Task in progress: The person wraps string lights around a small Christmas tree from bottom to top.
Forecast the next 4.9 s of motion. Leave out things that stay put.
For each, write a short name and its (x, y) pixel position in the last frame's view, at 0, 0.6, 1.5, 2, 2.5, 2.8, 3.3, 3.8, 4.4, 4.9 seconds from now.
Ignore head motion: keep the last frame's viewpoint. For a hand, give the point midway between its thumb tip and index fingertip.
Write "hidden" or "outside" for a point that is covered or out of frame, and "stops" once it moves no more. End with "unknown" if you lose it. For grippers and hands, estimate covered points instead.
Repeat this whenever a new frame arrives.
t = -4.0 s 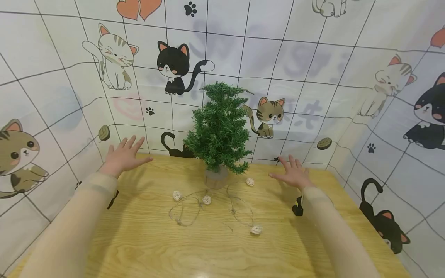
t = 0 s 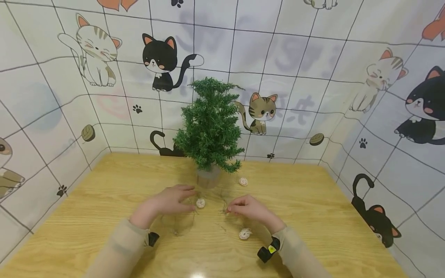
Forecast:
string lights with white woven balls: (207, 207) (205, 200) (200, 210) (190, 211) (188, 213) (186, 214) (179, 206) (171, 202) (171, 197) (169, 195)
left hand: (199, 200) (221, 224) (209, 205) (198, 198) (195, 199) (190, 195) (163, 181) (142, 179) (132, 174) (127, 178)
right hand: (229, 210) (219, 208) (227, 191) (218, 199) (213, 199) (214, 204) (223, 203) (233, 190) (240, 182) (244, 179)

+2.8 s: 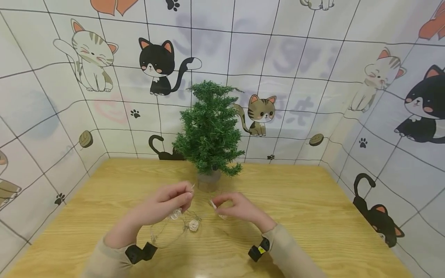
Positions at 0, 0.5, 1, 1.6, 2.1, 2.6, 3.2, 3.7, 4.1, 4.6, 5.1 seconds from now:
string lights with white woven balls: (188, 219) (180, 212) (172, 208) (171, 203) (170, 201) (159, 196) (156, 180) (150, 176) (138, 168) (133, 158) (124, 148)
left hand: (192, 201) (164, 188) (142, 186) (132, 181) (126, 185) (125, 176) (102, 166) (79, 161) (71, 146) (65, 133) (62, 116)
right hand: (216, 208) (224, 207) (234, 194) (241, 185) (245, 182) (248, 180) (253, 174) (249, 176) (242, 177) (237, 170) (226, 166)

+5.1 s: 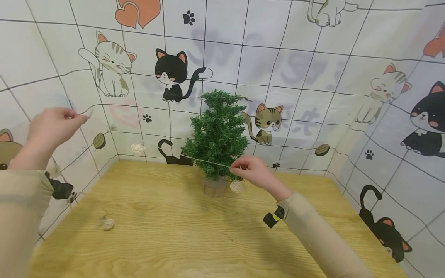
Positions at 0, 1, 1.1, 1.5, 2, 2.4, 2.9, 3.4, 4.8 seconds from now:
string lights with white woven balls: (138, 150) (140, 147) (142, 144) (143, 140) (144, 142) (147, 142) (149, 141) (158, 148) (180, 159)
left hand: (84, 118) (109, 97) (111, 95) (109, 93) (117, 95) (123, 94) (136, 93) (163, 99) (142, 97)
right hand: (233, 171) (229, 158) (229, 156) (229, 158) (228, 163) (229, 163) (217, 154) (177, 176) (202, 185)

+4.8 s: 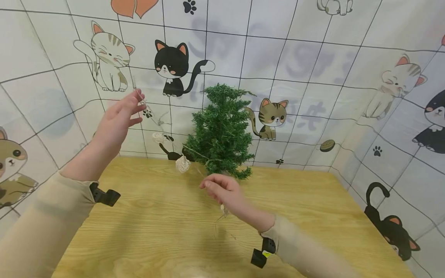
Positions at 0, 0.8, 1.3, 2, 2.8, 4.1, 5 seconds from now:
string lights with white woven balls: (181, 158) (202, 120) (207, 99) (218, 81) (223, 87) (233, 77) (246, 83)
left hand: (141, 92) (146, 107) (148, 108) (153, 103) (152, 101) (166, 94) (180, 98)
right hand: (205, 185) (265, 134) (284, 110) (310, 75) (328, 63) (322, 65) (312, 79)

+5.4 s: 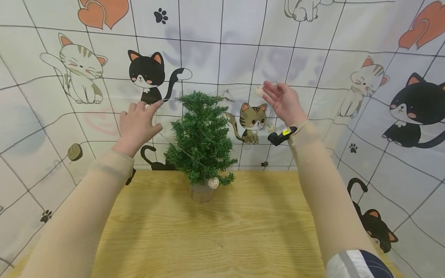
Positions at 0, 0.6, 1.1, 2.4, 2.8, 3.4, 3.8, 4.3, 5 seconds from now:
string lights with white woven balls: (226, 96) (231, 121) (235, 137) (249, 158) (239, 160) (227, 170) (216, 174) (205, 177) (187, 160)
left hand: (164, 112) (172, 128) (177, 136) (175, 152) (201, 182) (241, 207) (238, 232) (179, 217) (128, 160)
right hand: (280, 87) (270, 109) (277, 127) (304, 162) (284, 171) (255, 177) (238, 185) (217, 182) (205, 179)

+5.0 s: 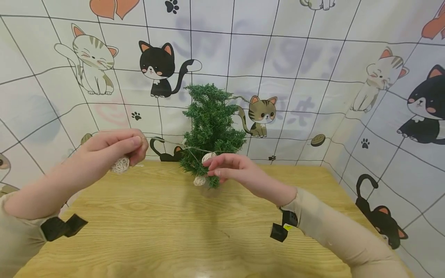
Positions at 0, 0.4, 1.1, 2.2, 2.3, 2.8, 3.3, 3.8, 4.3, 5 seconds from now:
string lights with white woven balls: (198, 153) (192, 147) (193, 141) (195, 137) (194, 138) (195, 134) (198, 135) (200, 138) (202, 139) (202, 141)
left hand: (141, 151) (132, 128) (136, 108) (151, 88) (152, 87) (154, 81) (169, 87) (180, 92) (188, 100) (194, 102)
right hand: (215, 172) (218, 159) (211, 120) (180, 81) (178, 84) (192, 68) (201, 65) (223, 70) (237, 80) (246, 96)

